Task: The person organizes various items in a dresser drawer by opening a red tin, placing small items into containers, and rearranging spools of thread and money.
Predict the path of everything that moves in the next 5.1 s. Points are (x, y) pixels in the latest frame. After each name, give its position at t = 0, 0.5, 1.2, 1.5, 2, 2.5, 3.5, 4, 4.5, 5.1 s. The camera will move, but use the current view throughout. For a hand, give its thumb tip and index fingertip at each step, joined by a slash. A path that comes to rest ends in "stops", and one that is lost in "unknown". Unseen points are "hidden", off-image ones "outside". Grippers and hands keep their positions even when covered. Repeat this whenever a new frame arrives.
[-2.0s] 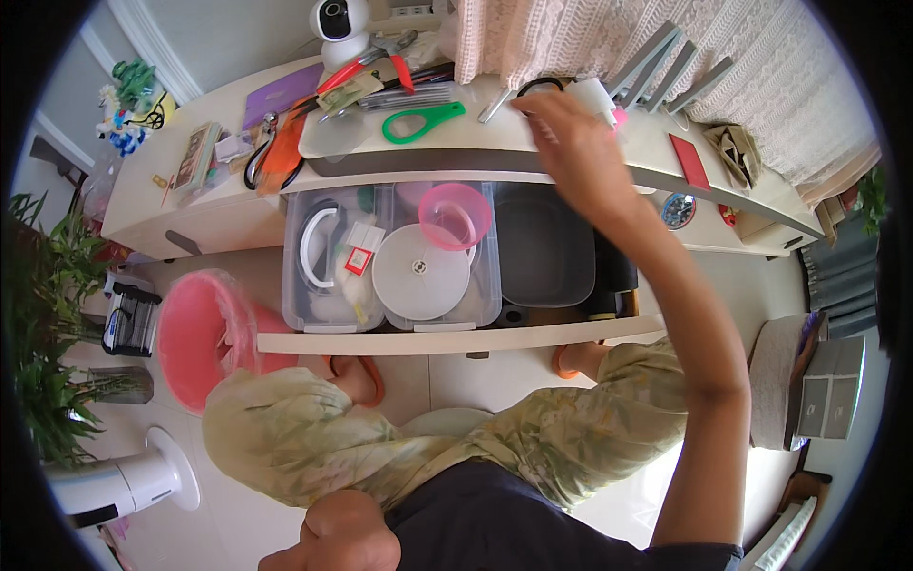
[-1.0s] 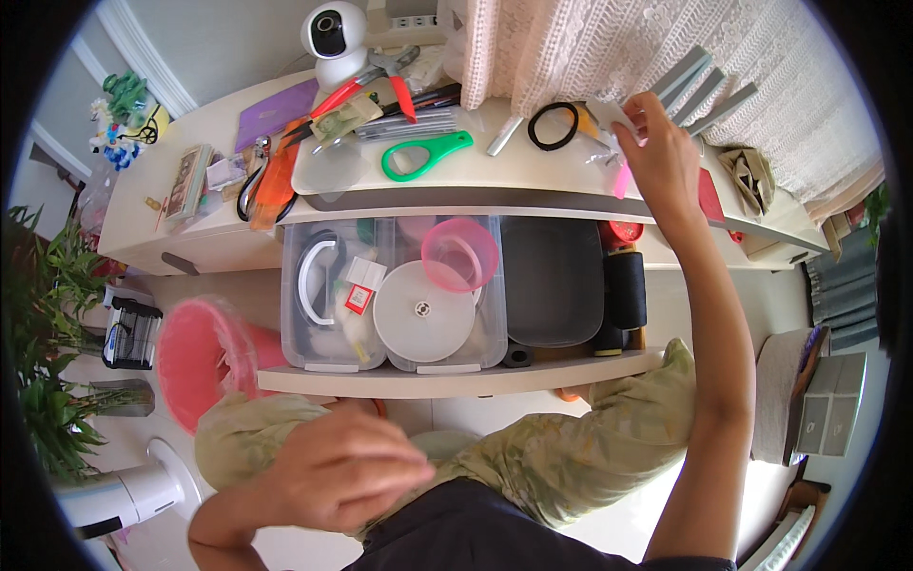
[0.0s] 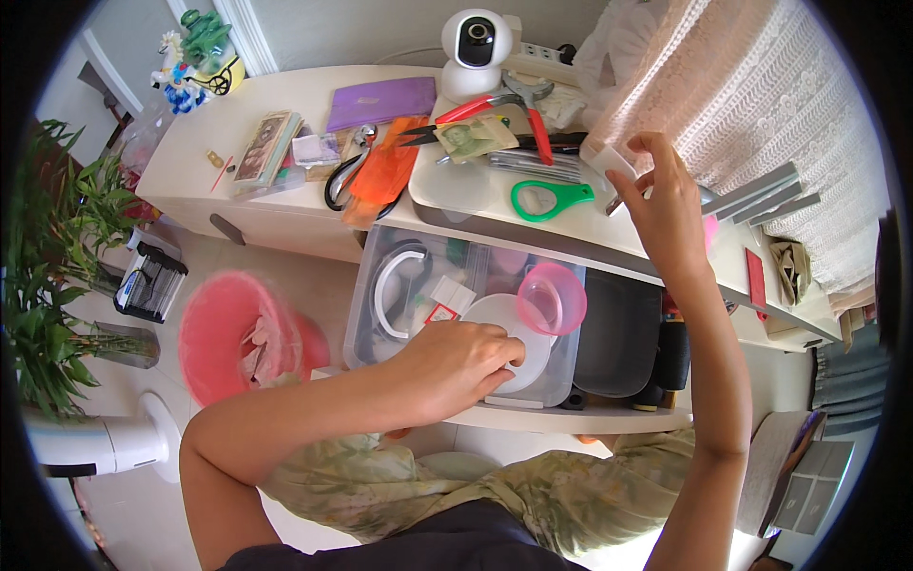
white plug charger: (612, 164) (610, 172) (608, 183) stops
stack of old banknotes: (267, 148) (267, 148) (267, 148) (267, 148) (279, 135) (271, 141) (271, 135) (266, 169) (477, 386) (389, 299)
left hand: (508, 378)/(505, 367) (372, 229)/(361, 209) (318, 177)/(296, 162) (266, 147)/(232, 140) (287, 153)/(259, 146) (280, 155)/(265, 157) (288, 153)/(268, 156) (281, 181)/(275, 154) (480, 439)/(454, 376) (382, 318)/(365, 205)
right hand: (616, 172)/(636, 145) (572, 197)/(580, 179) (562, 266)/(560, 252) (637, 271)/(638, 261) (689, 272)/(690, 263) (698, 282)/(697, 273) (678, 289)/(679, 281) (621, 325)/(616, 310) (454, 415)/(447, 397) (425, 311)/(430, 294)

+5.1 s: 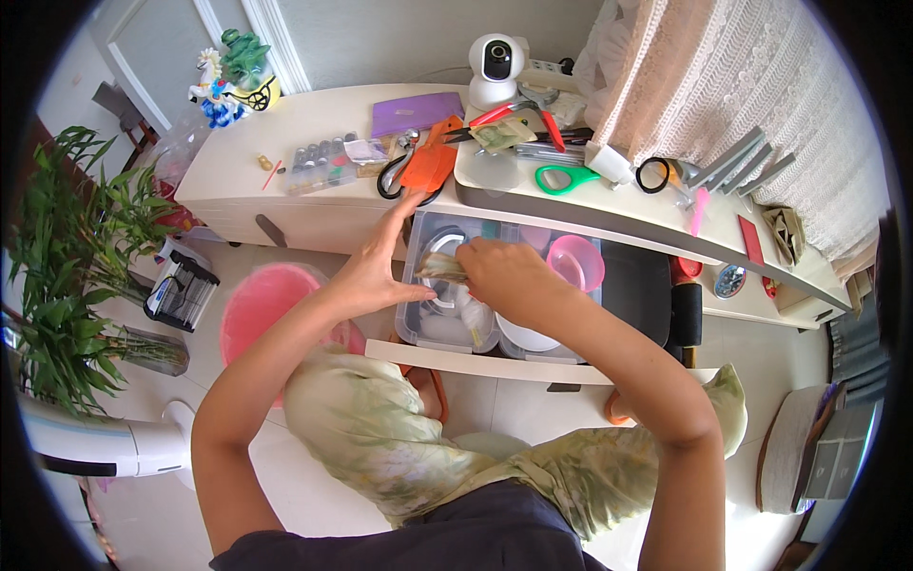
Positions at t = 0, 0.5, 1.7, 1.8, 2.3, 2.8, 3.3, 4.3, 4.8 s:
stack of old banknotes: (442, 267) (436, 276) (445, 256) (444, 243) (431, 257) (440, 284) stops
purple plastic packet: (417, 113) (417, 113) (417, 113) (417, 113) (417, 113) (417, 113) (417, 113) (398, 78) (629, 319)
left hand: (432, 290)/(418, 191) (440, 293)/(441, 266) (428, 273)/(430, 245) (428, 264)/(427, 229) (409, 273)/(417, 262) (434, 301)/(427, 295) (381, 122)/(374, 114) (367, 70)/(355, 46) (602, 318)/(594, 300)
right hand: (468, 285)/(472, 270) (471, 294)/(466, 274) (473, 274)/(467, 249) (470, 261)/(465, 233) (450, 244)/(447, 228) (450, 267)/(447, 248) (469, 278)/(462, 248) (615, 280)/(603, 261) (649, 335)/(653, 301)

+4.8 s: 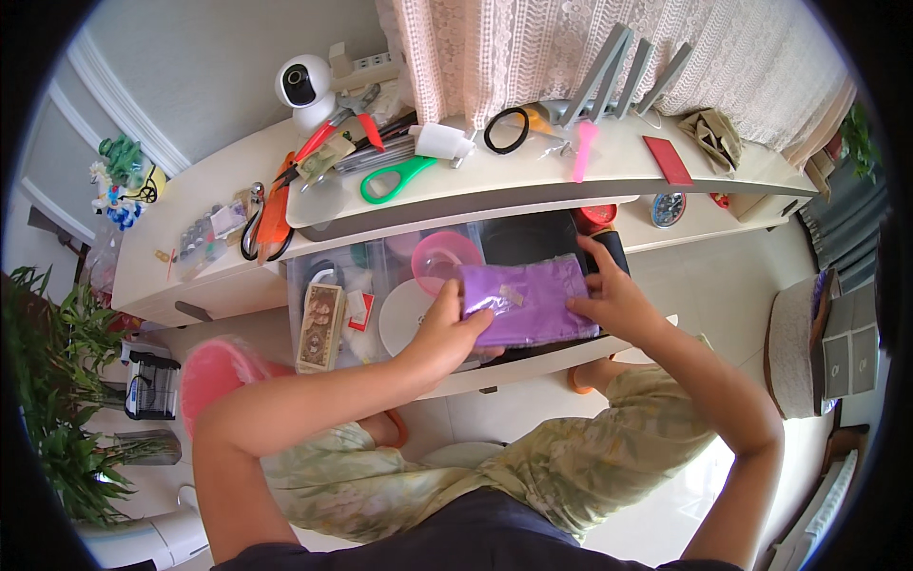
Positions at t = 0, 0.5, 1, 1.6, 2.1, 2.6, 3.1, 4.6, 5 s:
purple plastic packet: (526, 301) (519, 280) (508, 281) (524, 285) stops
large black thread spool: (612, 250) (612, 250) (612, 250) (612, 250) (604, 265) (510, 251) (503, 233) stops
white thread spool with yellow core: hidden hidden hidden hidden hidden (612, 261) (612, 261) (615, 253) (549, 245)
left hand: (494, 308)/(486, 289) (531, 326)/(533, 294) (524, 379)/(528, 351) (478, 421)/(494, 382) (453, 420)/(466, 389) (461, 413)/(476, 387) (468, 406)/(484, 383) (458, 399)/(474, 381) unknown
right hand: (566, 306)/(564, 265) (535, 267)/(526, 267) (519, 291)/(508, 260) (579, 248)/(572, 241) (607, 287)/(632, 253) (515, 267)/(527, 231) (496, 255)/(520, 218) (603, 258)/(631, 243) (552, 256)/(562, 230)

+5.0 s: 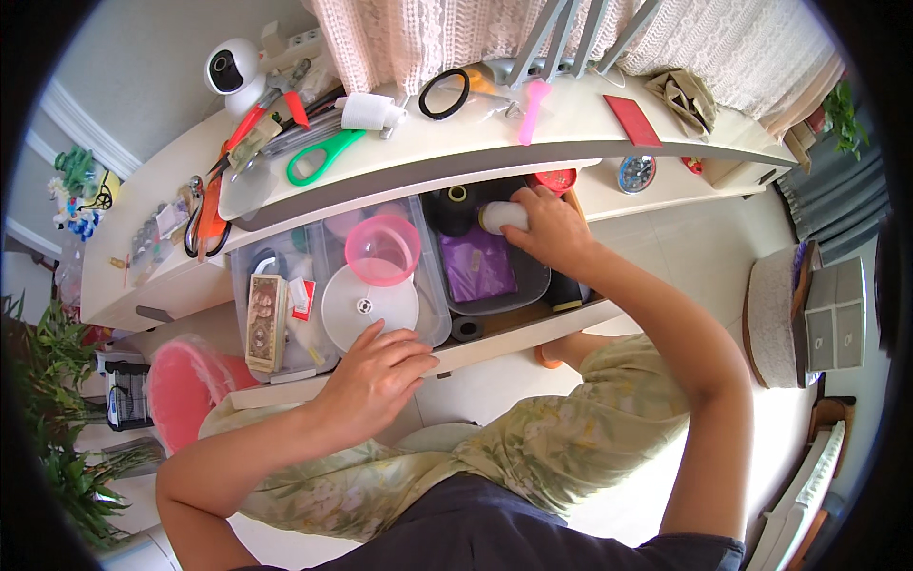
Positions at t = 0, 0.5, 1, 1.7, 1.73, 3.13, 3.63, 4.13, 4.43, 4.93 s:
white thread spool with yellow core: (504, 217) (488, 202) (485, 198) (581, 238) (581, 240) (577, 249) (578, 242) (572, 226) (569, 234) (569, 234)
right hand: (509, 228)/(519, 199) (494, 212)/(505, 184) (482, 223)/(505, 186) (607, 252)/(577, 231) (610, 256)/(579, 234) (588, 282)/(562, 210) (594, 278)/(563, 209) (591, 266)/(569, 214) (583, 229)/(577, 211) (524, 185)/(526, 179)

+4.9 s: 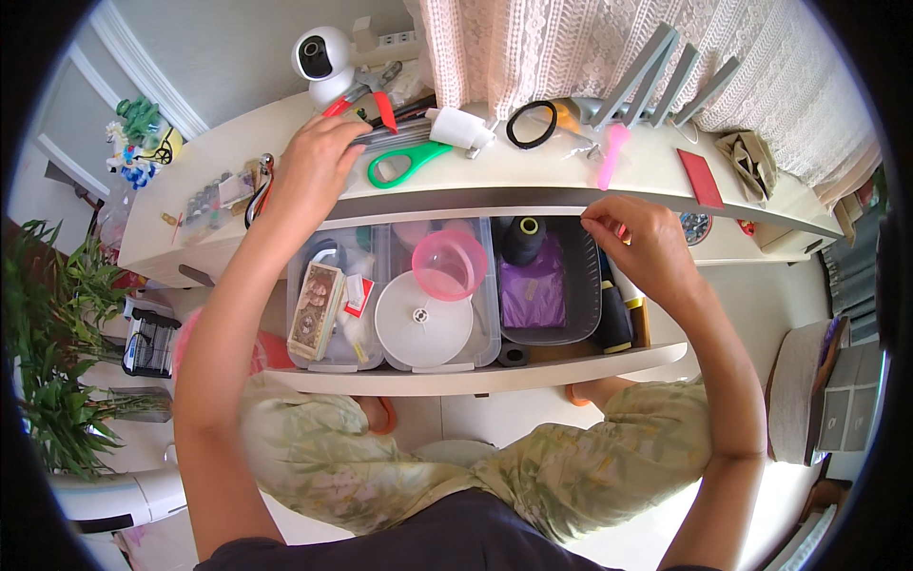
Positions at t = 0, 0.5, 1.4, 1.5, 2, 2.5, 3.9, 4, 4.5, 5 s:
bundle of bagged metal needles and pens: (395, 136) (407, 135) (403, 124) (400, 125) (394, 129) (324, 134) (474, 276) (515, 270) (554, 281) (569, 279)
folded green banknote: (362, 111) (362, 111) (362, 111) (362, 111) (362, 111) (362, 111) (362, 111) (362, 111) (343, 146) (350, 149)
left hand: (362, 146)/(365, 128) (378, 151)/(372, 124) (375, 144)/(366, 121) (374, 142)/(367, 119) (363, 151)/(360, 124) (308, 170)/(325, 168) (414, 326)/(413, 330) (366, 288)/(369, 293) (339, 156)/(341, 140) (360, 123)/(360, 113)
right hand: (596, 228)/(599, 223) (586, 228)/(589, 223) (532, 229)/(536, 221) (527, 208)/(529, 193) (503, 164)/(482, 138) (482, 152)/(472, 132) (451, 245)/(445, 277) (488, 234)/(491, 266) (523, 245)/(529, 274) (539, 245)/(547, 274)

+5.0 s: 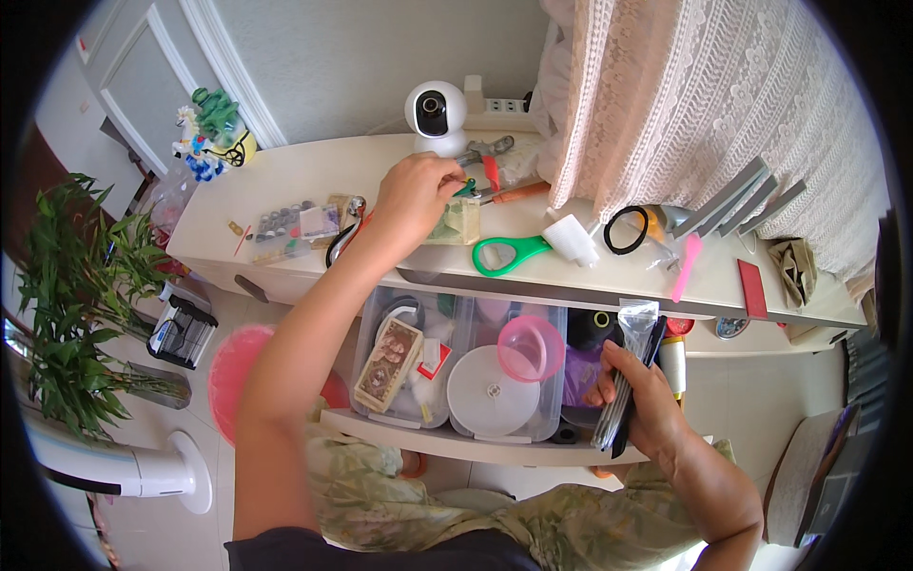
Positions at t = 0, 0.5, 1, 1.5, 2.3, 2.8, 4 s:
bundle of bagged metal needles and pens: (629, 375) (631, 379) (630, 378) (679, 352) (644, 379) (620, 371) (635, 342)
left hand: (455, 187)/(456, 176) (476, 200)/(473, 187) (483, 196)/(480, 188) (484, 203)/(482, 191) (485, 395)/(485, 385) (479, 420)/(483, 409) (480, 425)/(485, 414)
right hand: (610, 343)/(611, 369) (616, 343)/(614, 369) (613, 346)/(608, 370) (663, 320)/(656, 324) (622, 367)/(621, 369) (601, 368)/(605, 358) (602, 352)/(617, 334)

